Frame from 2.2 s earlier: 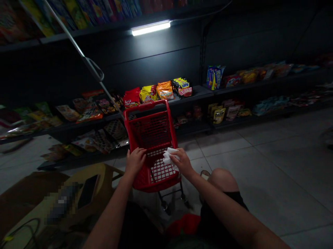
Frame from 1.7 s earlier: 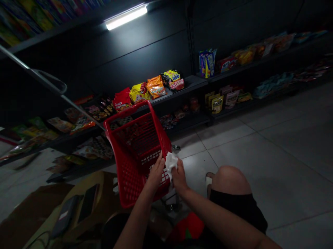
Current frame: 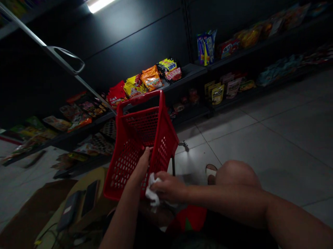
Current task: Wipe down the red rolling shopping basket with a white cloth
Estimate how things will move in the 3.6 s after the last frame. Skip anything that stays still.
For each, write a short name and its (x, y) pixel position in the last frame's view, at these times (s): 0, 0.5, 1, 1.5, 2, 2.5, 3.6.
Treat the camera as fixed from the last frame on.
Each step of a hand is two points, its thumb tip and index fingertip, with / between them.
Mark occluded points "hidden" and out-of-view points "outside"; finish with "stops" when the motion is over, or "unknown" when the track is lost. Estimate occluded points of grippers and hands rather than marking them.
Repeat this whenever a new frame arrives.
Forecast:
white cloth: (153, 190) (156, 150) (153, 157) (153, 158) (161, 126) (156, 147) (160, 151)
left hand: (149, 148)/(157, 147) (146, 150)/(154, 148) (145, 151)/(154, 148) (148, 156)/(149, 148) (146, 157)/(147, 148) (147, 156)/(148, 147) (145, 154)/(147, 146)
right hand: (156, 190)/(152, 187) (159, 152)/(154, 150) (156, 158)/(150, 158) (154, 159)/(152, 159) (161, 125)/(158, 118) (155, 147)/(151, 139) (159, 151)/(160, 142)

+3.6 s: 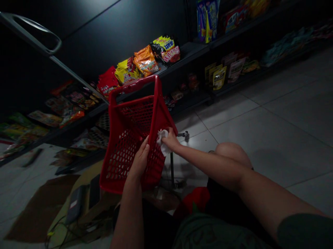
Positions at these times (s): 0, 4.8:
white cloth: (163, 140) (154, 189)
right hand: (162, 141)/(162, 131) (160, 183)/(156, 182)

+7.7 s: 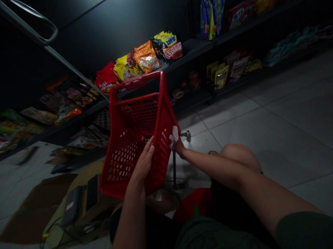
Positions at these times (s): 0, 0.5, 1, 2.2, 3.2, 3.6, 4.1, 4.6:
white cloth: hidden hidden hidden (158, 151) (171, 124) (158, 167) (155, 173) (167, 135)

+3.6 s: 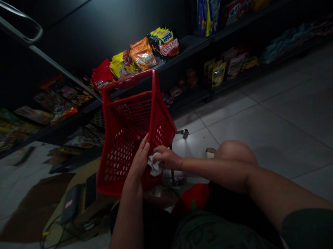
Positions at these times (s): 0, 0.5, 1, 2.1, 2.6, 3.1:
red rolling shopping basket: (133, 134) (131, 136) (131, 135) (130, 136) (128, 140) (132, 141)
white cloth: (155, 164) (152, 170) (164, 133) hidden (153, 175) (163, 127)
right hand: (158, 163)/(153, 164) (156, 167)/(150, 165) (165, 135)/(164, 130) unknown

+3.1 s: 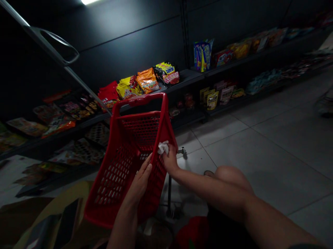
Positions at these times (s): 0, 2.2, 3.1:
white cloth: (163, 148) (160, 154) (165, 152)
left hand: (150, 164)/(151, 154) (146, 153)/(149, 144) (146, 158)/(148, 148)
right hand: (162, 158)/(161, 150) (163, 150)/(162, 145) (165, 153)/(163, 147)

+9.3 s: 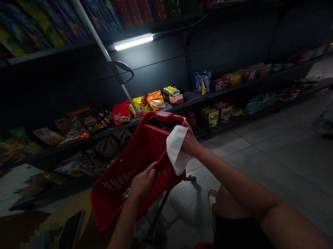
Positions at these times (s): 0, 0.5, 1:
red rolling shopping basket: (142, 169) (147, 166) (154, 165)
white cloth: (177, 149) (172, 165) (162, 186)
left hand: (153, 170)/(156, 163) (148, 173)/(156, 173) (147, 169)/(154, 181)
right hand: (176, 142)/(171, 138) (172, 154)/(168, 156) (158, 171)/(157, 171)

